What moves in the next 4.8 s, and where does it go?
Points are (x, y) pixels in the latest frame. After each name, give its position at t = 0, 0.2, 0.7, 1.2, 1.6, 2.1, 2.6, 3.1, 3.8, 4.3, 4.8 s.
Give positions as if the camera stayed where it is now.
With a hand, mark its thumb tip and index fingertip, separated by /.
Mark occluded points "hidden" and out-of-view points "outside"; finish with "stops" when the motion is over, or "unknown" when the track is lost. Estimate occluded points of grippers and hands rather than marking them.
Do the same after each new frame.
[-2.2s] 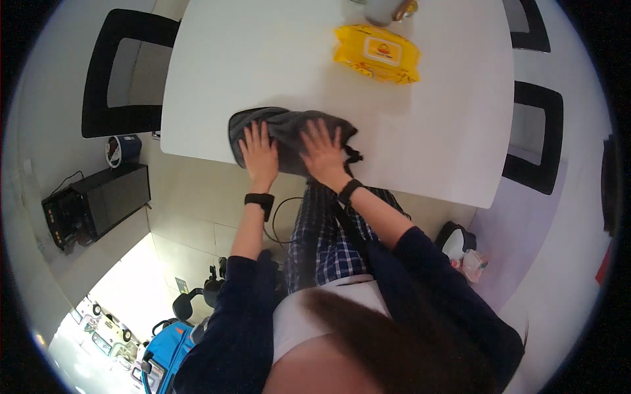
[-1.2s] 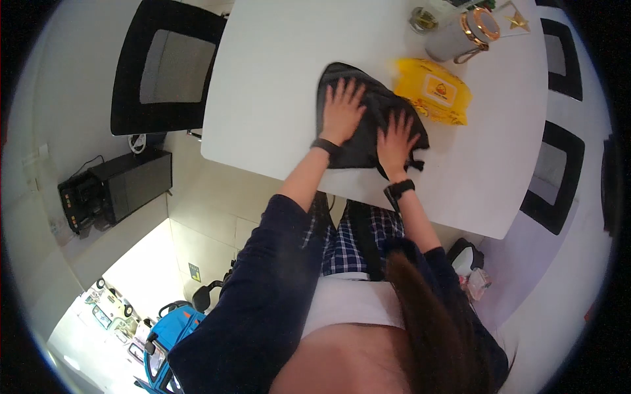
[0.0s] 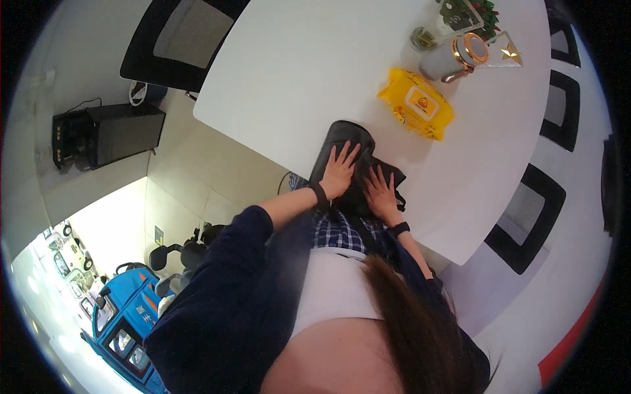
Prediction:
dark gray cloth: (359, 167) (358, 163) (366, 131) (246, 123) (298, 75) (252, 122) (323, 53) (312, 140) (278, 138) (294, 149) (262, 129)
left hand: (351, 177)/(359, 158) (344, 174)/(354, 157) (366, 127)/(379, 109) (231, 124)/(236, 108) (291, 75)/(296, 60) (235, 131)/(238, 116) (315, 45)/(321, 26) (295, 139)/(312, 132) (251, 150)/(261, 131) (265, 164)/(276, 151) (240, 142)/(244, 130)
right hand: (365, 193)/(364, 177) (361, 192)/(361, 176) (368, 143)/(383, 135) (248, 137)/(246, 122) (304, 86)/(308, 69) (252, 141)/(253, 125) (334, 66)/(342, 50) (306, 162)/(319, 146) (272, 159)/(275, 139) (295, 162)/(295, 146) (265, 126)/(268, 125)

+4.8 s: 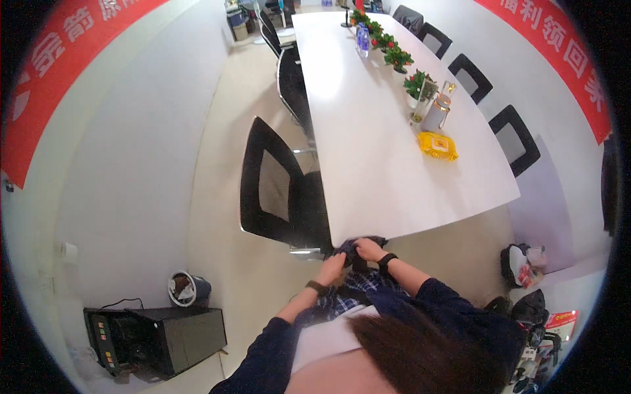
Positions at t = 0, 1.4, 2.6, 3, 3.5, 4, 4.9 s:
dark gray cloth: (355, 251) (216, 244) (235, 92) (299, 72) (308, 96) (320, 129) (318, 131)
left hand: (346, 271)/(342, 260) (201, 244)/(197, 241) (232, 85)/(236, 80) (291, 57)/(297, 57) (307, 84)/(310, 86) (306, 129)/(325, 128) (305, 125)/(321, 129)
right hand: (355, 248)/(354, 248) (231, 260)/(230, 244) (243, 105)/(253, 82) (316, 84)/(327, 76) (314, 103)/(328, 104) (310, 138)/(326, 133) (307, 136)/(321, 130)

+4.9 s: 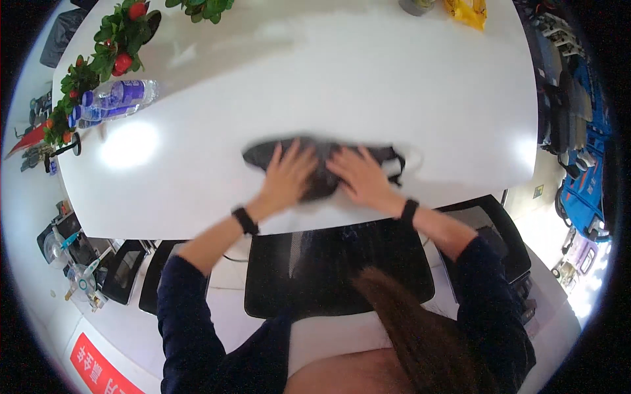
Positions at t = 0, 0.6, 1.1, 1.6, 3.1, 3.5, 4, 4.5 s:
dark gray cloth: (323, 165) (296, 74) (290, 57) (272, 124) (395, 108) (387, 107) (445, 102) (339, 183)
left hand: (308, 189)/(315, 160) (288, 90)/(285, 64) (280, 69)/(275, 40) (257, 145)/(255, 113) (371, 107)/(391, 94) (363, 112)/(388, 87) (430, 100)/(450, 87) (315, 191)/(334, 173)
right hand: (342, 186)/(330, 162) (312, 80)/(301, 58) (300, 56)/(297, 31) (287, 130)/(271, 107) (399, 134)/(406, 112) (392, 128)/(404, 100) (453, 123)/(459, 102) (361, 201)/(349, 181)

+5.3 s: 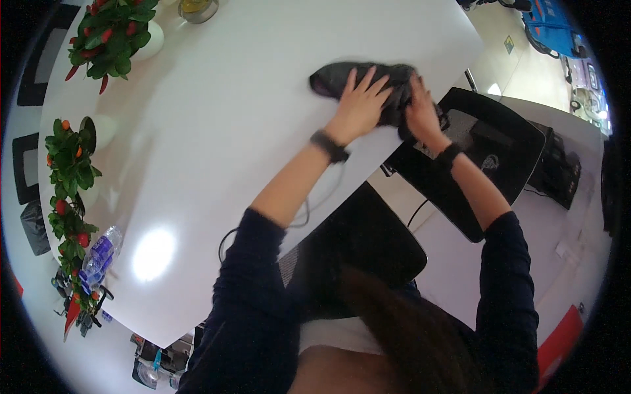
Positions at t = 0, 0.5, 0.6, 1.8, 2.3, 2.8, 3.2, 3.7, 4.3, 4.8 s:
dark gray cloth: (386, 93) (288, 206) (294, 197) (395, 88) (322, 193) (272, 225) (254, 255) (256, 254) (283, 179) (220, 253)
left hand: (381, 108)/(391, 89) (282, 235)/(278, 212) (295, 224)/(290, 199) (378, 101)/(393, 85) (317, 226)/(321, 201) (289, 244)/(289, 226) (258, 263)/(245, 245) (247, 303)/(236, 291) (285, 195)/(284, 174) (211, 258)/(209, 251)
right hand: (408, 105)/(411, 77) (305, 210)/(280, 195) (322, 193)/(296, 180) (409, 91)/(413, 70) (344, 201)/(324, 174) (311, 210)/(276, 209) (310, 184)/(297, 165) (387, 295)/(381, 272) (290, 161)/(273, 129) (259, 244)/(234, 237)

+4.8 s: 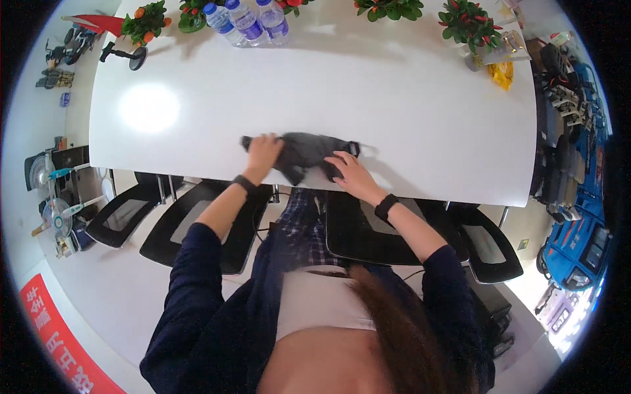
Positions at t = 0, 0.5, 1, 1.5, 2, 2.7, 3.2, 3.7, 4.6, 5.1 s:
dark gray cloth: (303, 155) (301, 131) (314, 120) (327, 82) (301, 165) (351, 63) (395, 66) (346, 115) (306, 135) (340, 74)
potted plant with orange fruits: (389, 7) (389, 7) (389, 7) (389, 7) (389, 7) (389, 7) (389, 7) (410, 5) (403, 13) (394, 16)
left hand: (273, 152)/(277, 146) (309, 148)/(318, 124) (321, 143)/(329, 117) (334, 96)/(345, 71) (304, 197)/(314, 170) (354, 72)/(365, 50) (401, 75)/(416, 60) (336, 142)/(352, 128) (298, 163)/(311, 144) (345, 82)/(351, 56)
right hand: (336, 182)/(330, 159) (329, 160)/(324, 140) (335, 144)/(336, 121) (350, 94)/(350, 77) (323, 199)/(319, 175) (366, 77)/(371, 61) (408, 91)/(419, 78) (409, 49)/(425, 42) (386, 46)/(405, 36) (353, 85)/(357, 62)

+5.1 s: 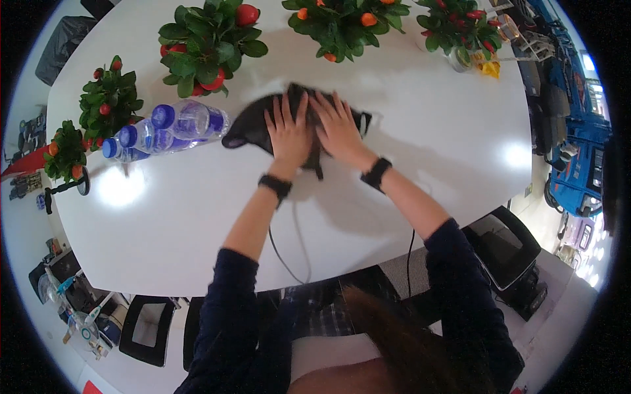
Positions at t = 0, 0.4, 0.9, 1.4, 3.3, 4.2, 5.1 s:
dark gray cloth: (301, 124) (369, 108) (315, 183) (279, 221) (333, 229) (344, 324) (255, 390)
left hand: (308, 126)/(305, 94) (380, 120)/(388, 97) (324, 213)/(322, 184) (287, 243)/(288, 219) (332, 252)/(346, 235) (331, 345)/(330, 339) outside
right hand: (319, 129)/(314, 100) (396, 120)/(395, 95) (332, 186)/(325, 159) (292, 213)/(280, 193) (353, 225)/(340, 215) (354, 302)/(336, 298) (275, 372)/(243, 371)

